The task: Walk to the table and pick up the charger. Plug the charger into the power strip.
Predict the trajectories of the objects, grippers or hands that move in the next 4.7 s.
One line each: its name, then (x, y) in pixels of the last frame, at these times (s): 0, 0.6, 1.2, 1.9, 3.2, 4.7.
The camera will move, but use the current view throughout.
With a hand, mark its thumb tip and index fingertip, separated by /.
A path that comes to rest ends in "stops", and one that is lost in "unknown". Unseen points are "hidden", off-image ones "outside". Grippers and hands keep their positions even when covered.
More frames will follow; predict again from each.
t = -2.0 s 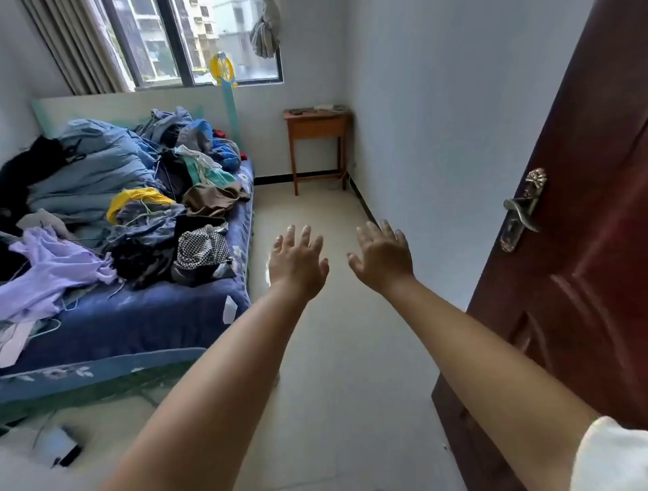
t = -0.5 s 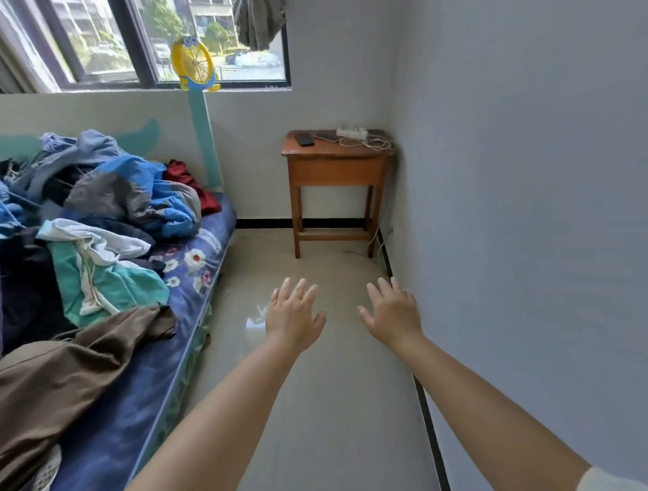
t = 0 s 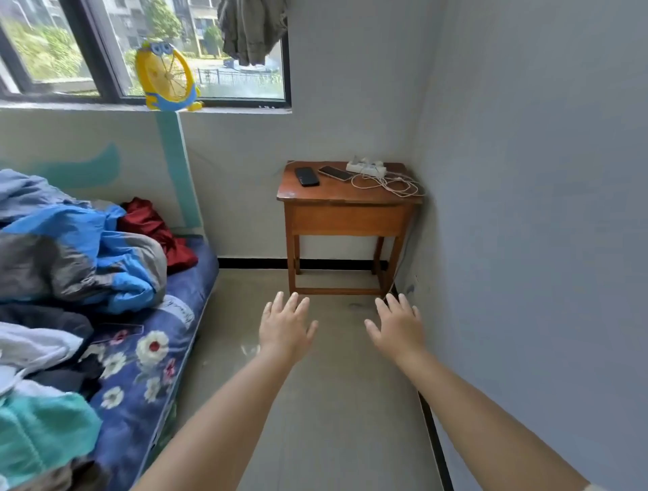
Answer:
left hand: (315, 315)/(305, 289) (324, 197)/(318, 189) (337, 166)/(335, 164) (343, 175)/(341, 172) (350, 170)/(351, 164) (348, 168)/(351, 164)
right hand: (367, 317)/(377, 295) (353, 203)/(359, 195) (358, 166)/(363, 161) (360, 158)/(366, 162) (363, 161)/(363, 161) (357, 163)/(355, 158)

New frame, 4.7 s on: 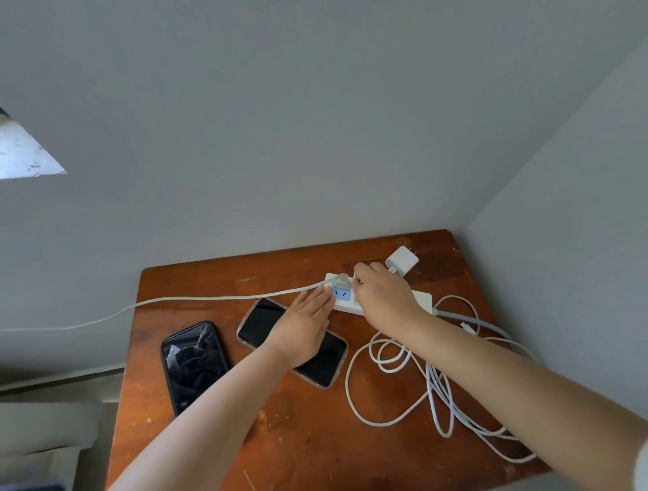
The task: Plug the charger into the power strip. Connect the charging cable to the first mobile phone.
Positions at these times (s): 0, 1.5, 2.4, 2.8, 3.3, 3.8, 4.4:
phone in clear case: (293, 343) (293, 343) (293, 343) (296, 346) (281, 383) (280, 386) (277, 389)
white charging cable: (420, 385) (442, 385) (446, 388) (426, 395) (422, 410) (419, 421) (413, 418)
left hand: (329, 313)/(336, 285) (355, 336)/(355, 300) (368, 357)/(371, 327) (302, 380)/(318, 314) (285, 408)/(318, 348) (283, 412)/(316, 346) (284, 416)/(317, 349)
right hand: (357, 299)/(348, 274) (475, 355)/(467, 346) (490, 348)/(486, 342) (440, 391)/(431, 377) (364, 436)/(365, 427) (340, 459)/(342, 458) (340, 454)/(343, 450)

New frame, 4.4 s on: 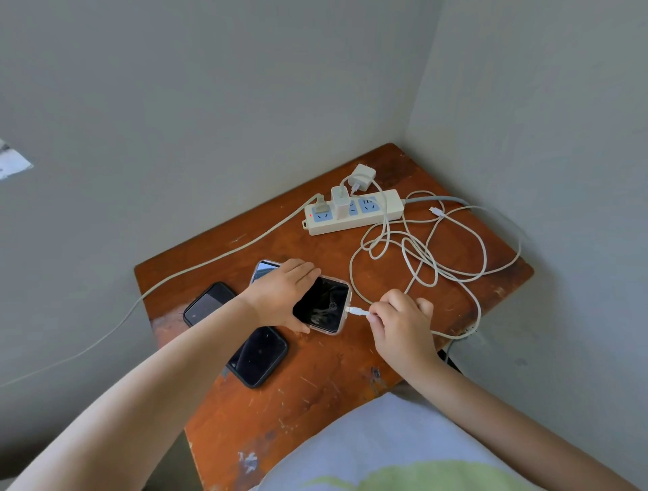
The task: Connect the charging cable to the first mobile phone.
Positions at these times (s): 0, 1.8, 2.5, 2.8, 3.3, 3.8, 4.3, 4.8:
phone in clear case: (303, 299) (303, 288) stops
left hand: (316, 321)/(322, 262) (297, 307)/(329, 273) (298, 326)/(272, 292) stops
right hand: (372, 326)/(373, 318) (357, 358)/(358, 343) (355, 350)/(355, 334) (344, 325)/(352, 334) (349, 318)/(352, 337) stops

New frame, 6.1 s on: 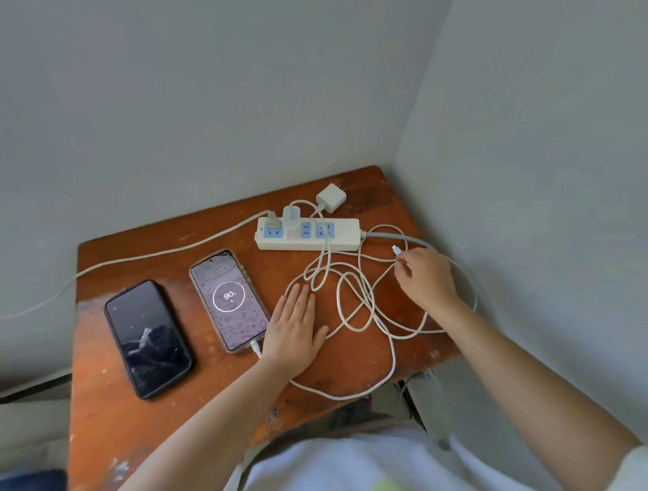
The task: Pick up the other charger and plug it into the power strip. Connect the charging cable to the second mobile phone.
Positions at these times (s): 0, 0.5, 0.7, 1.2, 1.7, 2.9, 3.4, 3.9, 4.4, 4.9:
white charger plug: (331, 197) (325, 200) (326, 202) (357, 213) (337, 206) (320, 215) stops
white charging cable: (405, 329) (405, 329) (405, 329) (405, 329) (405, 329) (405, 329) (405, 329) (405, 329) (405, 329) (409, 306)
left hand: (329, 319)/(311, 282) (326, 320)/(310, 284) (325, 321)/(310, 286) (310, 306)/(297, 277) (323, 224)/(317, 190) (304, 247)/(297, 212) (307, 249)/(301, 215) (308, 245)/(302, 210) (333, 284)/(317, 256) (337, 328)/(325, 291)
right hand: (399, 256)/(399, 252) (334, 205)/(320, 190) (336, 207)/(313, 198) (345, 219)/(348, 197) (333, 200)/(334, 188) (316, 219)/(319, 208) (317, 218)/(322, 209) (319, 220)/(323, 208) (379, 245)/(381, 227) (410, 283)/(403, 284)

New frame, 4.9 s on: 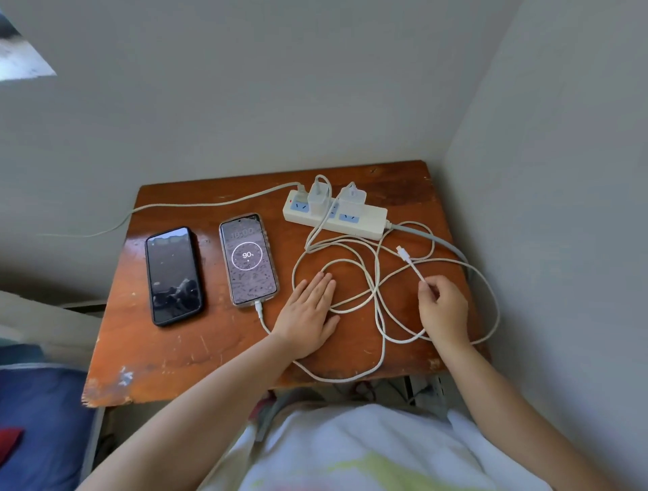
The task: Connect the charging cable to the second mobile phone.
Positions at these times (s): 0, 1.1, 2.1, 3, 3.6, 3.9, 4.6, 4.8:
phone in black case: (173, 275) (171, 277) (160, 295) (156, 296) stops
white charging cable: (415, 304) (258, 317) (260, 326) (265, 322) (266, 326) (269, 325) stops
left hand: (340, 311)/(336, 273) (164, 319)/(214, 275) (180, 339)/(203, 277) (176, 340)/(202, 279) (170, 343)/(201, 284) (172, 342)/(202, 283) (159, 333)/(194, 275) (163, 335)/(196, 276)
right hand: (425, 283)/(418, 283) (214, 343)/(216, 337) (204, 347)/(206, 337) (201, 338)/(199, 336) (196, 345)/(195, 348) (194, 347)/(193, 344) (195, 349)/(193, 344) (194, 351)/(192, 349)

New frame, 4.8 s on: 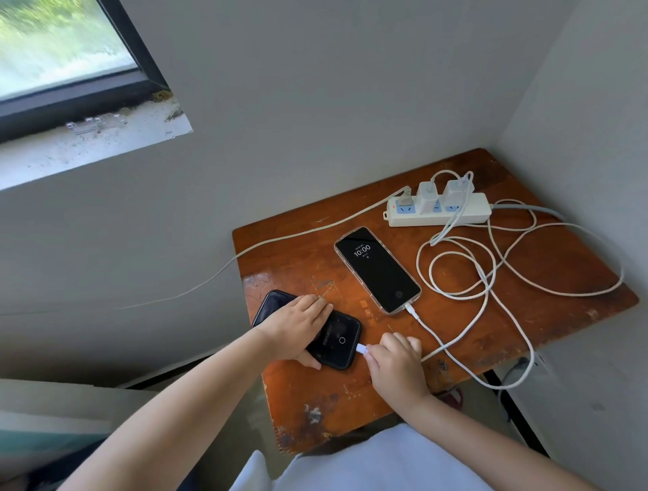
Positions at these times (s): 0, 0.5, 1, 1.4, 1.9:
phone in black case: (306, 330) (307, 329) (313, 320) (316, 302) (327, 294)
left hand: (327, 362)/(333, 297) (326, 359)/(337, 301) (316, 351)/(345, 299) (306, 321)/(348, 291) (326, 340)/(350, 284)
right hand: (363, 369)/(367, 365) (366, 367)/(369, 363) (365, 379)/(365, 368) (391, 384)/(391, 362) (394, 364)/(392, 346)

